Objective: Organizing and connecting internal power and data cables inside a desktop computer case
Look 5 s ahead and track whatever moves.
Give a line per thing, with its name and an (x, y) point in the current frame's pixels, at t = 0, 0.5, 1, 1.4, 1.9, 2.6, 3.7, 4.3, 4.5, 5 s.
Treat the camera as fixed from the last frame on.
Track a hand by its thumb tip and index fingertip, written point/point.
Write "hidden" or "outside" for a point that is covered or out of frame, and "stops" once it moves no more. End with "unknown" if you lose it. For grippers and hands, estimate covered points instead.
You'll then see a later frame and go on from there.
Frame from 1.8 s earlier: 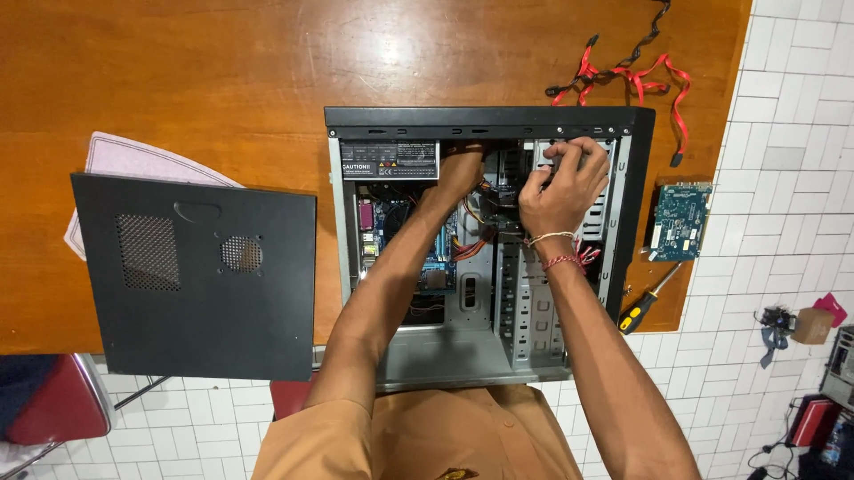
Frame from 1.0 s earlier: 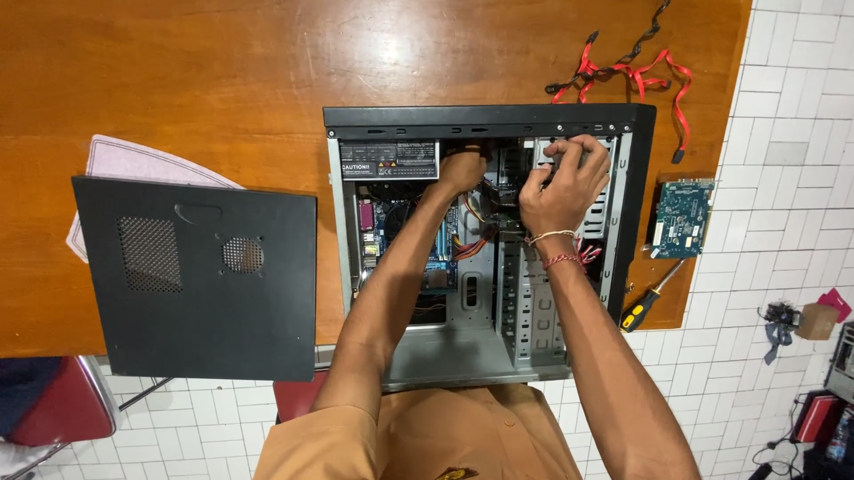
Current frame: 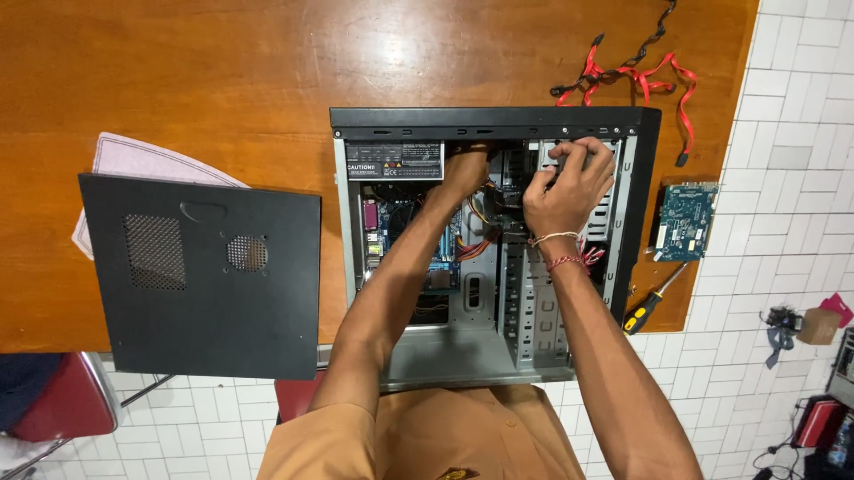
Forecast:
left hand: (494, 164)/(489, 165) (495, 168)/(501, 149) (500, 164)/(489, 167) (484, 163)/(480, 168) (490, 162)/(494, 151) (497, 160)/(495, 164) (500, 172)/(490, 179) (492, 168)/(484, 171) (487, 169)/(479, 173) (487, 166)/(483, 160)

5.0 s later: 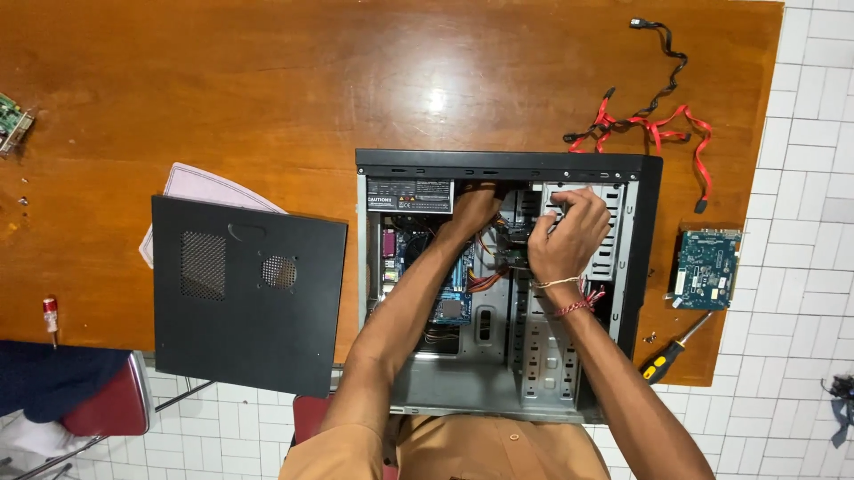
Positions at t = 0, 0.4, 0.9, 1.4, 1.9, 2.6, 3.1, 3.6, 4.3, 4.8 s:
left hand: (499, 202)/(496, 196) (494, 197)/(491, 198) (496, 200)/(491, 201) (496, 207)/(501, 202) (501, 205)/(504, 202) (493, 215)/(503, 209) (514, 198)/(518, 197) (500, 210)/(498, 212) (485, 238)/(501, 220) (500, 245)/(501, 233)

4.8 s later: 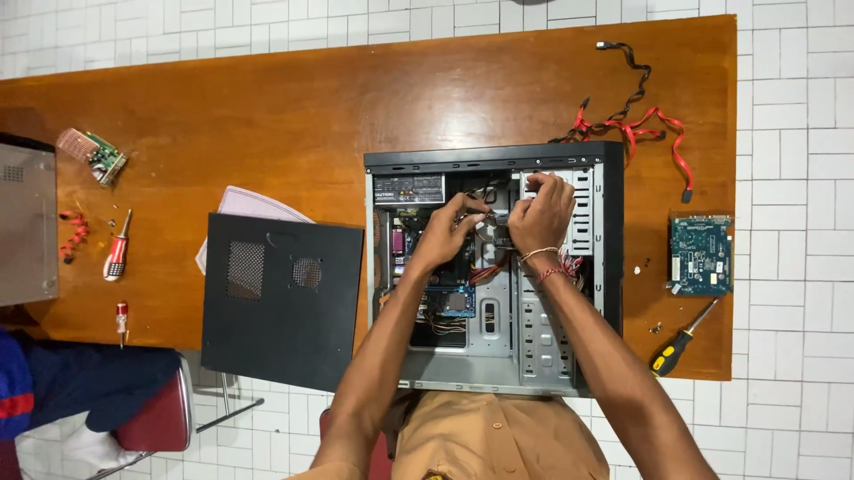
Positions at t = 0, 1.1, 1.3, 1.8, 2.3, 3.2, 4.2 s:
right hand: (530, 204)/(532, 183) (528, 202)/(528, 182) (528, 200)/(528, 180) (526, 214)/(525, 199) (537, 219)/(533, 200) stops

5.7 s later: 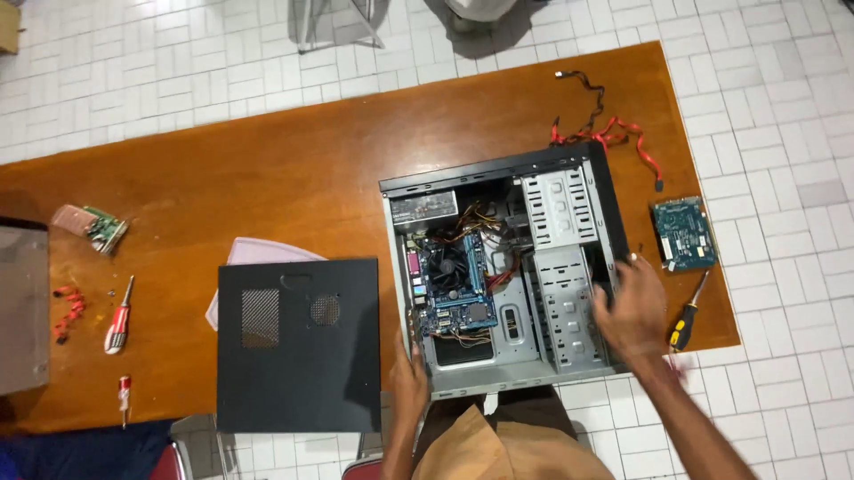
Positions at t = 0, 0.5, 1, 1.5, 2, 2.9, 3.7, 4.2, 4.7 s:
open desktop computer case: (504, 273) (514, 267) (512, 264) (509, 262) (515, 261) (507, 257) (519, 259) (520, 262) (515, 271)
left hand: (416, 349)/(400, 326) (417, 342)/(416, 345) (417, 337)/(416, 352) (413, 336)/(411, 350) (410, 332)/(407, 343) (421, 338)/(415, 346) (429, 344)/(411, 342) (426, 349)/(416, 344) (422, 345)/(418, 350)
right hand: (596, 287)/(617, 265) (615, 304)/(639, 303) (616, 305)/(639, 304) (613, 302)/(636, 302) (610, 303)/(634, 300) (619, 310)/(643, 305) (620, 311)/(645, 302) (570, 260)/(566, 248) (477, 219)/(470, 211)

